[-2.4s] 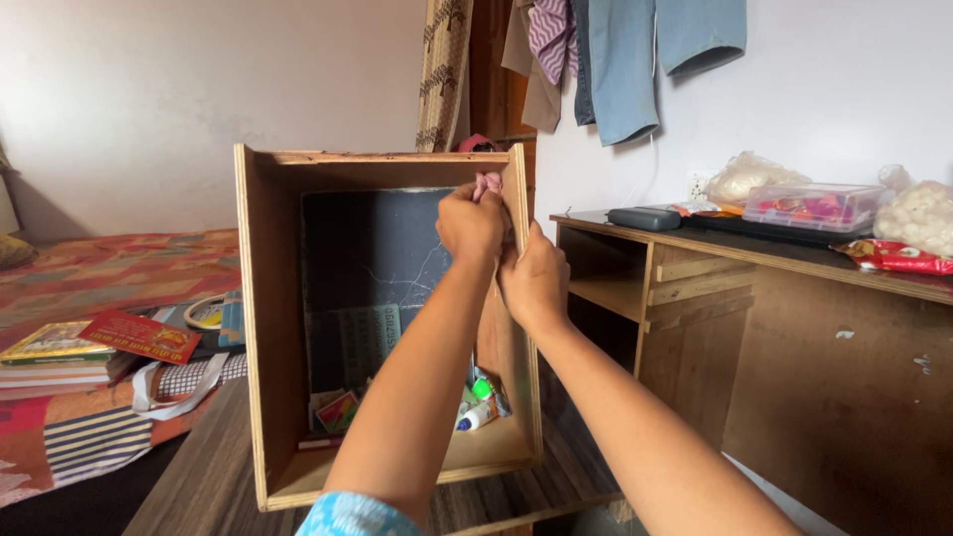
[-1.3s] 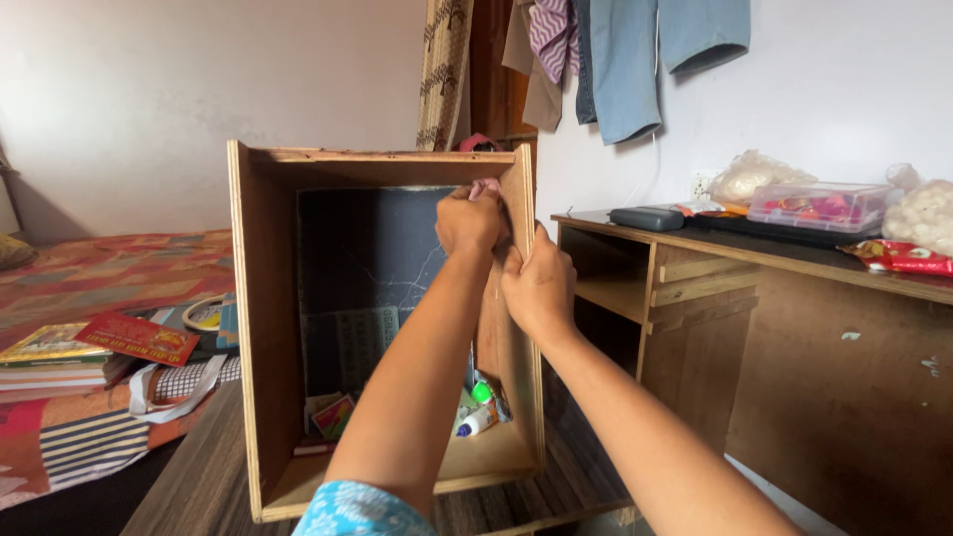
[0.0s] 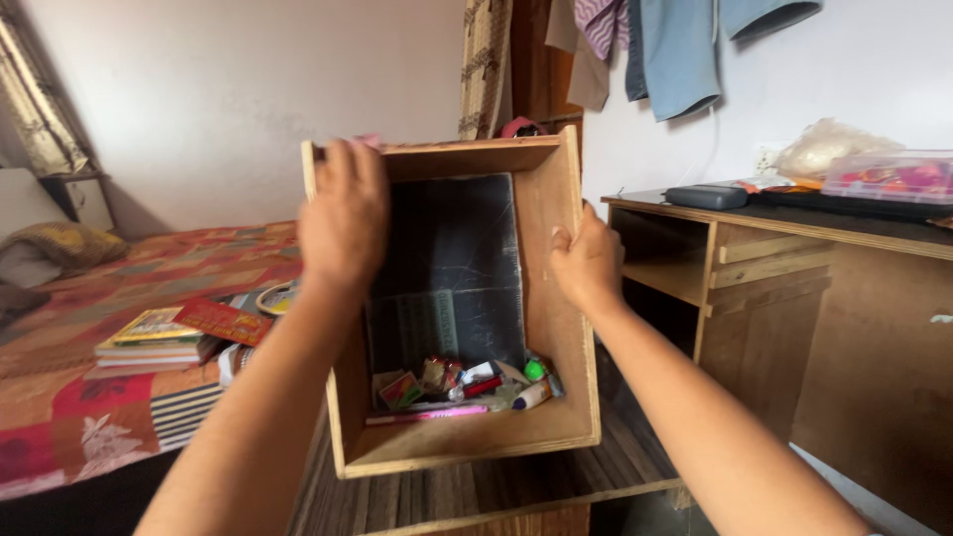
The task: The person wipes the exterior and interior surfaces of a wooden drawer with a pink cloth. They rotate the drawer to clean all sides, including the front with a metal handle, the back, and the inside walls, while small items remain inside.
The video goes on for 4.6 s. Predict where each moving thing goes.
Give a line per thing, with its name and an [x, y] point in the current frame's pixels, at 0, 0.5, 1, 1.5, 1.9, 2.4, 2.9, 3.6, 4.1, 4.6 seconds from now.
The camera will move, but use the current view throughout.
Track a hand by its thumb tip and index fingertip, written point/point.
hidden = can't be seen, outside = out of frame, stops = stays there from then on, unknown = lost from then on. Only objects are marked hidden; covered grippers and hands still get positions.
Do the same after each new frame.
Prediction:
pink cloth: [366, 143] [473, 210] [322, 175] [330, 204] [316, 233] [335, 228] [337, 214] [364, 222] [348, 180] [333, 309]
left hand: [367, 186]/[358, 144] [535, 211]/[537, 199] [365, 244]/[357, 239] [381, 264]/[374, 273] [352, 290]/[361, 280] [361, 281]/[366, 271] [372, 265]/[378, 237] [393, 304]/[381, 253] [399, 249]/[404, 196] [354, 401]/[364, 354]
right hand: [559, 227]/[576, 211] [563, 232]/[578, 215] [562, 230]/[587, 210] [560, 232]/[578, 223] [562, 235]/[577, 218] [568, 251]/[592, 212] [548, 269]/[591, 192] [549, 270]/[588, 196] [557, 270]/[592, 195] [553, 265]/[584, 195]

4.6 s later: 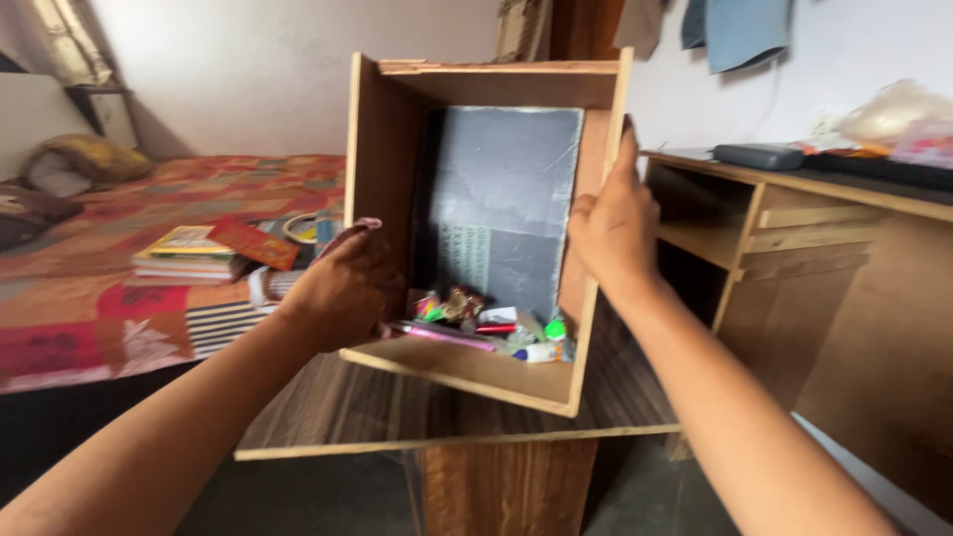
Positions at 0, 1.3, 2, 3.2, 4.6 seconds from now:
pink cloth: [365, 226] [389, 346] [371, 374] [399, 334] [494, 244]
left hand: [381, 317]/[392, 274] [417, 360]/[418, 359] [451, 374]/[453, 370] [492, 282]/[487, 262] [563, 253]/[559, 251]

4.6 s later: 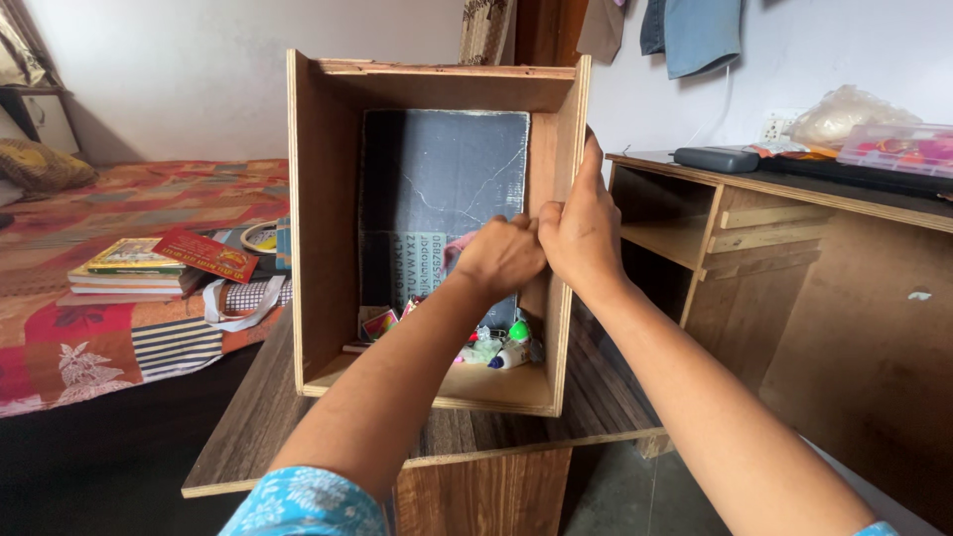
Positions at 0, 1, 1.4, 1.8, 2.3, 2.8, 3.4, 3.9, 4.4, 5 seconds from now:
wooden drawer: [438, 231] [439, 233] [450, 237] [429, 228] [431, 236] stops
pink cloth: [457, 250] [398, 287] [364, 309] [336, 272] [295, 219] hidden hidden [491, 166] [508, 197] hidden
left hand: [527, 258]/[524, 256] [507, 290]/[518, 277] [434, 241]/[424, 212] [370, 210]/[374, 185] [319, 209]/[274, 177] [307, 213]/[291, 229] [305, 214]/[284, 215] [500, 175]/[480, 133] [497, 194]/[511, 167] [320, 236]/[339, 190]
right hand: [557, 207]/[600, 139] [557, 207]/[596, 134] [562, 214]/[600, 145] [557, 206]/[588, 141] [560, 210]/[595, 150] [560, 212]/[593, 155] [550, 208]/[596, 160] [546, 199]/[556, 187] [555, 203]/[571, 185] [548, 206]/[566, 183]

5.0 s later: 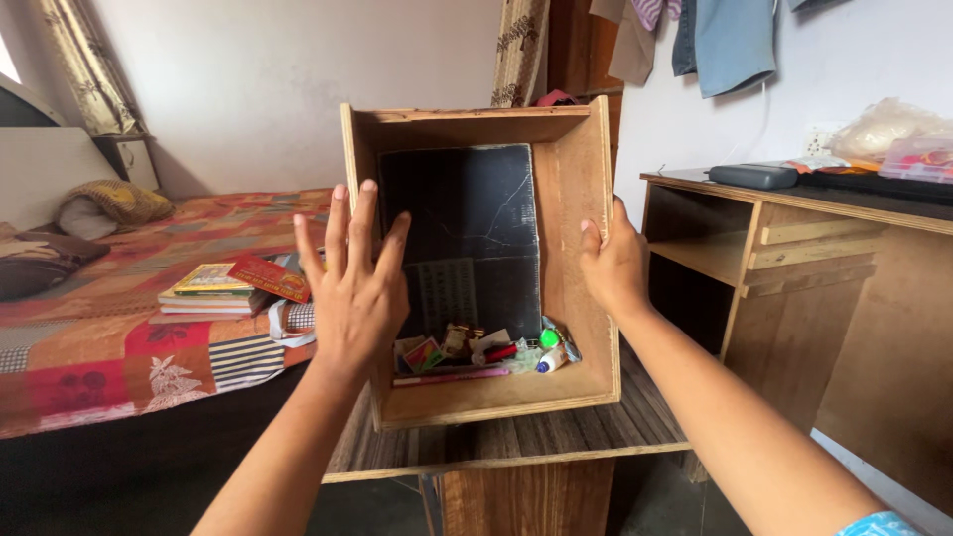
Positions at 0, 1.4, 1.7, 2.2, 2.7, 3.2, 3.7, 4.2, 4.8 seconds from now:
pink cloth: hidden hidden hidden hidden hidden hidden hidden [462, 136] [548, 138]
left hand: [387, 256]/[402, 215] [382, 269]/[394, 231] [375, 265]/[386, 234] [368, 268]/[385, 233] [403, 245]/[364, 203] [399, 185]/[393, 175] [403, 218]/[395, 219] [497, 124]/[488, 116] [559, 144]/[535, 147]
right hand: [588, 222]/[604, 199] [588, 225]/[611, 168] [587, 226]/[619, 168] [575, 197]/[598, 175] [583, 202]/[606, 180] [584, 201]/[608, 187] [582, 205]/[611, 180] [586, 205]/[603, 190] [587, 204]/[597, 178]

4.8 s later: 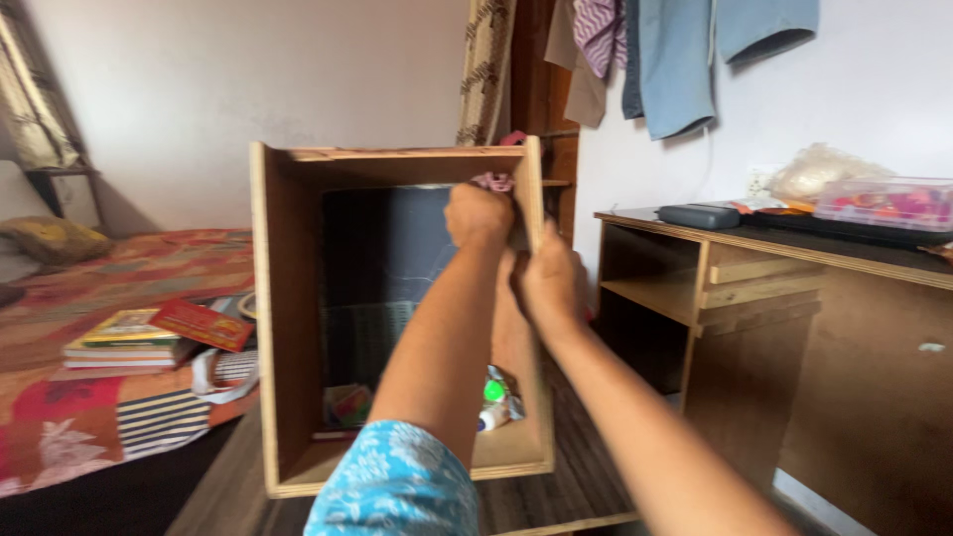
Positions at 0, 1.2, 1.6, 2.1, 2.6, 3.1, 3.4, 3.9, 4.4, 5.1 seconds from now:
wooden drawer: [399, 310] [411, 304] [413, 310] [406, 306] [412, 310] [417, 318] [437, 346] [461, 406] [467, 413] [434, 443]
pink cloth: [493, 183] [507, 249] [486, 189] [509, 224] hidden hidden hidden hidden hidden [352, 408]
left hand: [503, 190]/[481, 191] [504, 272]/[506, 265] [485, 201]/[460, 195] [501, 261]/[513, 252] [473, 360]/[479, 337] [312, 298]/[273, 288] [308, 294]/[300, 280] [337, 329]/[323, 319] [346, 338]/[331, 332] [366, 412]/[347, 411]
right hand: [530, 251]/[540, 224] [529, 252]/[551, 222] [528, 254]/[558, 224] [528, 256]/[549, 233] [531, 264]/[560, 235] [530, 272]/[554, 256] [537, 275]/[561, 256] [535, 323]/[553, 313] [529, 334]/[531, 297] [441, 454]/[459, 426]

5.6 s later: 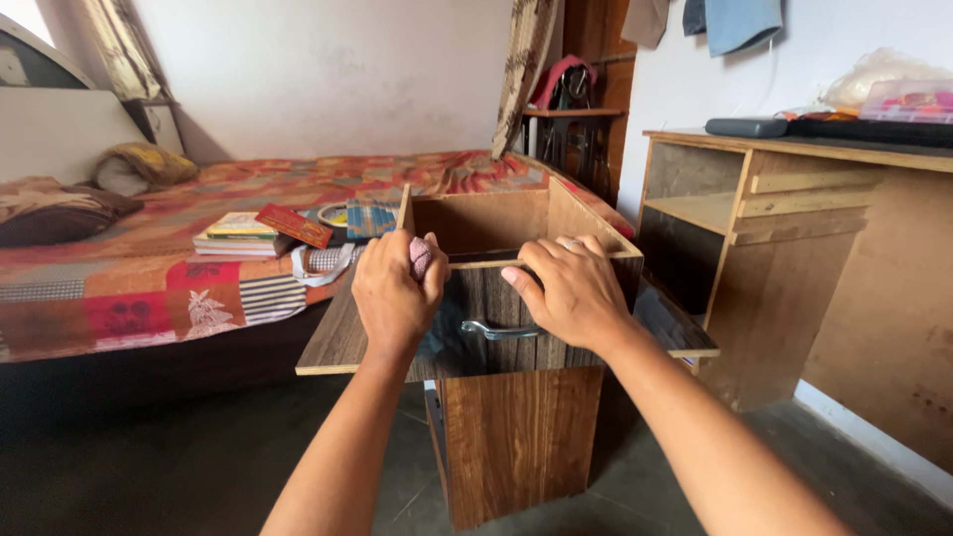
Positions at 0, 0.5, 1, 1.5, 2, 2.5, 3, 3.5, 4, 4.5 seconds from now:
wooden drawer: [503, 275] [501, 280] [494, 283] [502, 275] [499, 266] [506, 256] [501, 260] [497, 256] [528, 247] [521, 258]
pink cloth: [420, 256] [427, 247] [415, 270] [370, 259] [413, 287] [420, 280] [427, 273] [450, 263] [476, 300] [593, 277]
left hand: [436, 241]/[414, 259] [440, 247]/[416, 251] [432, 260]/[407, 269] [385, 249]/[384, 255] [424, 284]/[426, 278] [411, 236]/[401, 244] [434, 280]/[427, 254] [454, 276]/[446, 250] [470, 273]/[466, 264] [444, 260]/[411, 246]
right hand: [507, 272]/[529, 271] [508, 270]/[530, 270] [509, 268]/[536, 272] [490, 276]/[540, 272] [522, 259]/[563, 256] [536, 241]/[567, 240] [537, 241]/[551, 208] [536, 283]/[567, 220] [477, 328]/[481, 278] [584, 289]/[590, 263]

